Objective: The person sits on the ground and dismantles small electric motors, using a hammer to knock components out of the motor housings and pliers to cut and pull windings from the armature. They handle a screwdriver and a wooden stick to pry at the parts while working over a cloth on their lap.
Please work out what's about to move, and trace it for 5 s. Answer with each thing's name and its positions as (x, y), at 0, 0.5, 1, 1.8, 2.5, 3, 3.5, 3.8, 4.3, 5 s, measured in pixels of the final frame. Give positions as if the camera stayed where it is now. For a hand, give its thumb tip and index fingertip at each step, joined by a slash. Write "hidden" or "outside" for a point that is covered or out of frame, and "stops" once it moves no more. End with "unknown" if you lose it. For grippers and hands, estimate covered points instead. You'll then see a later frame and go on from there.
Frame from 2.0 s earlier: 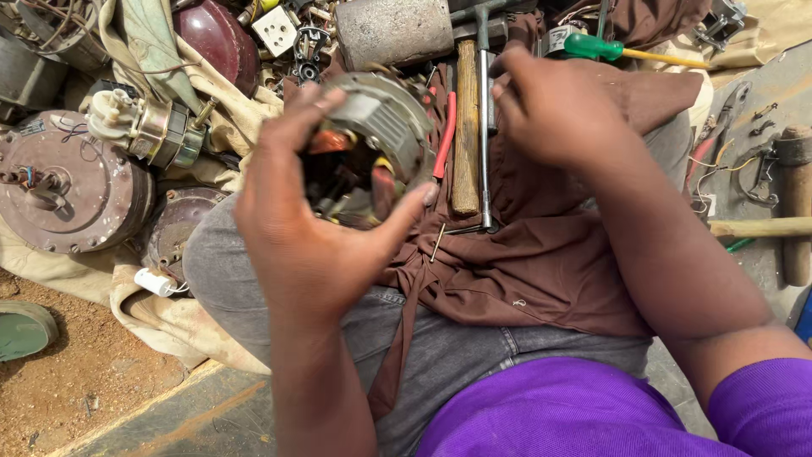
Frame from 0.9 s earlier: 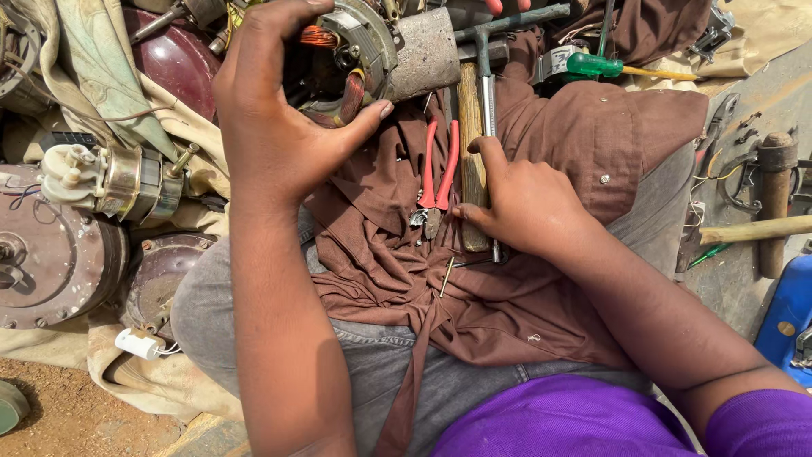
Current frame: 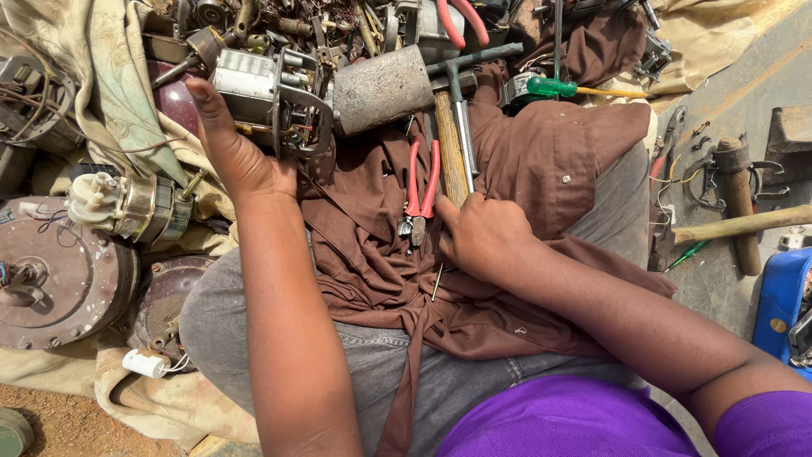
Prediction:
grey motor stator with copper windings: (269, 99) (250, 107) (264, 86) (307, 101) (337, 105) (330, 105) (301, 98) (325, 105) (337, 100) (335, 96)
heavy hammer with wooden handle: (450, 152) (451, 150) (483, 136) (598, 137) (456, 138) (655, 125) (508, 127) (516, 139) (457, 129) (674, 122)
left hand: (194, 96)/(222, 64) (137, 119)/(195, 56) (227, 91)/(213, 49) (355, 130)/(290, 63) (396, 147)/(325, 56) (390, 146)/(316, 59) (357, 134)/(276, 61) (385, 148)/(306, 60) (403, 141)/(320, 55) (406, 148)/(317, 49)
right hand: (447, 239)/(449, 205) (442, 259)/(449, 213) (518, 155)/(507, 147) (560, 222)/(633, 98) (436, 172)/(438, 83) (654, 50)/(627, 30) (488, 133)/(489, 85) (507, 147)/(504, 96) (444, 149)/(442, 77) (728, 26)/outside

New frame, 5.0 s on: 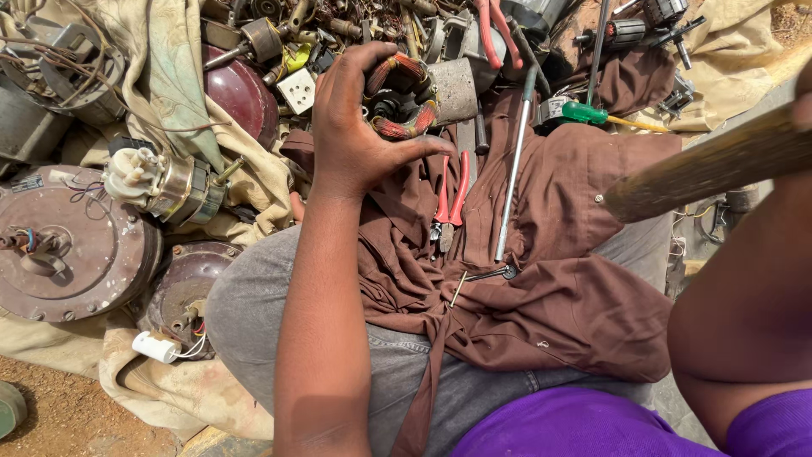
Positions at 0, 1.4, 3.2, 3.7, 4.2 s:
grey motor stator with copper windings: (400, 96) (354, 79) (518, 313) (476, 291) (501, 305)
heavy hammer with wooden handle: (742, 152) (526, 246) (484, 262) stops
long screwdriver with green handle and yellow shaft: (614, 119) (614, 119) hidden (793, 320) (722, 251)
left hand: (459, 154)/(391, 50) (403, 103)/(325, 44) (542, 328)/(514, 292) (498, 298)/(475, 259) (500, 248)/(489, 226)
right hand: outside (506, 225)/(499, 176) unknown

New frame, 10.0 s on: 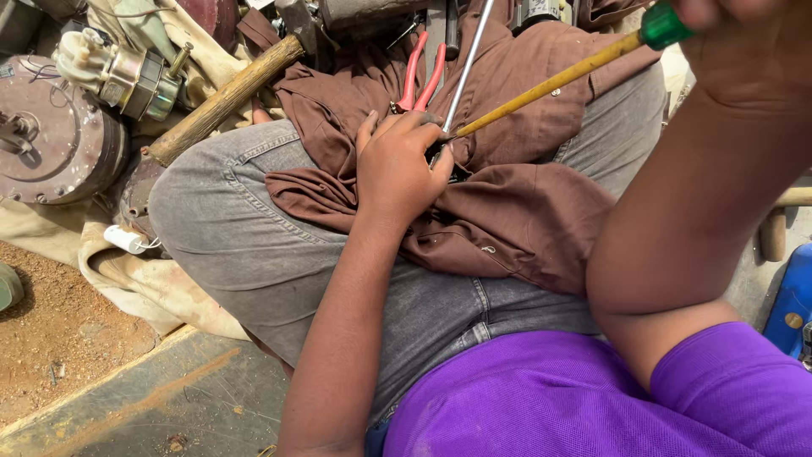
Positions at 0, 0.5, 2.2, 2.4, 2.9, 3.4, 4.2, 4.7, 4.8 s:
grey motor stator with copper windings: (439, 152) (438, 142) (455, 174) (452, 169) (438, 164) (435, 158) stops
long screwdriver with green handle and yellow shaft: hidden hidden hidden (658, 57) (592, 50) (506, 35) (487, 42) (476, 47) (477, 55)
left hand: (449, 149)/(442, 138) (447, 144)/(439, 123) (471, 145)/(467, 128) (466, 142)/(462, 121) (455, 140)/(457, 114) (460, 122)/(460, 102) (459, 115)/(461, 94) (452, 124)/(448, 99) (450, 125)/(449, 99)

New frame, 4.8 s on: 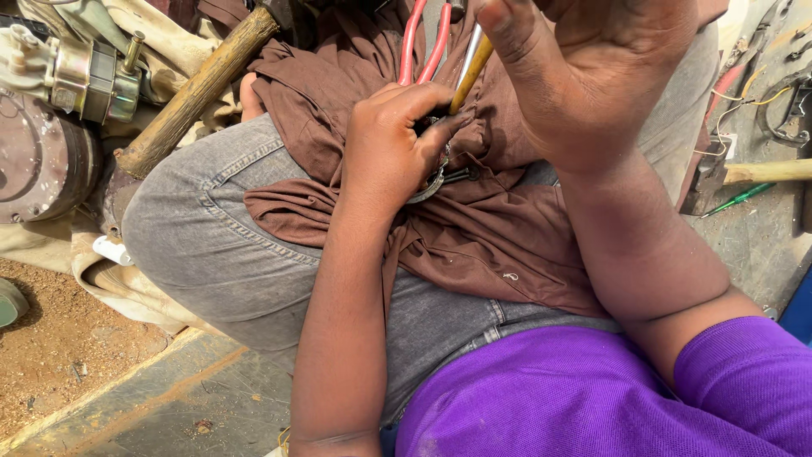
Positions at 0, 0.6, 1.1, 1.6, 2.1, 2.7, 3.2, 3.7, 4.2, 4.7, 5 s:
grey motor stator with copper windings: (434, 160) (437, 159) (433, 153) (432, 152) (434, 149) (433, 148) (432, 151) (434, 152) (432, 147) (429, 161) (435, 179)
long screwdriver with green handle and yellow shaft: (482, 53) (498, 41) (500, 42) outside outside outside outside outside outside outside (575, 36)
left hand: (451, 123)/(450, 93) (453, 128)/(446, 101) (449, 140)/(444, 104) (450, 143)/(443, 105) (449, 139)/(447, 103) (449, 143)/(444, 106) (444, 142)/(447, 99) (447, 142)/(446, 98) (450, 140)/(448, 96) (446, 148)/(447, 107) (449, 170)/(455, 138)
right hand: (550, 16)/(551, 22) outside outside (528, 14)/outside (522, 7)/outside outside outside outside outside (517, 10)/outside (514, 124)/(536, 59)

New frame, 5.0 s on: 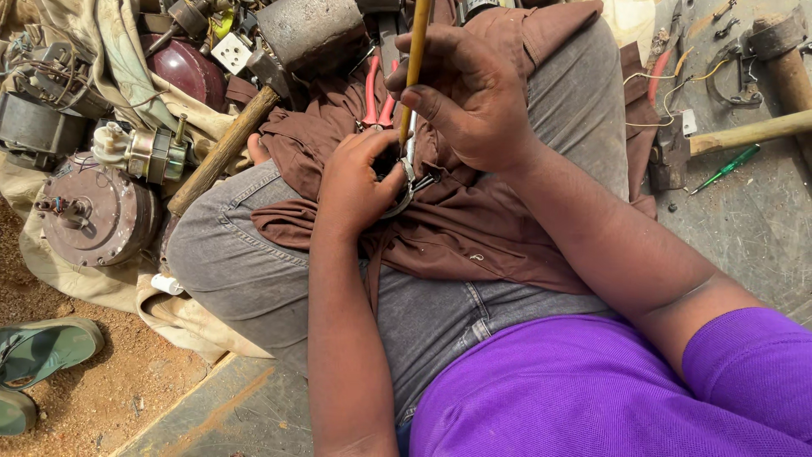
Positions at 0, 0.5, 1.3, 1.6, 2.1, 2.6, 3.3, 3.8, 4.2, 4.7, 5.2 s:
grey motor stator with copper windings: (393, 175) (391, 171) (392, 172) (390, 172) (402, 172) (400, 168) (398, 174) (377, 161) (384, 165) (300, 120) (213, 121)
long screwdriver with green handle and yellow shaft: (420, 28) (429, 47) (418, 76) (445, 75) (440, 93) (430, 52) (431, 76) (430, 86) (439, 76) (455, 61) (301, 107)
left hand: (402, 165)/(400, 138) (408, 159)/(395, 127) (404, 166)/(401, 122) (402, 154)/(395, 121) (410, 145)/(398, 119) (412, 142)/(406, 116) (406, 147)/(399, 112) (375, 145)/(353, 99) (405, 193)/(371, 125) (338, 154)/(246, 102) (228, 128)/(155, 118)
right hand: (404, 97)/(400, 48) (411, 101)/(411, 46) (425, 62)/(419, 55) (439, 49)/(437, 53) (432, 67)/(434, 77) (422, 76)/(416, 36) (421, 77)/(417, 72) (420, 84)/(419, 81) unknown

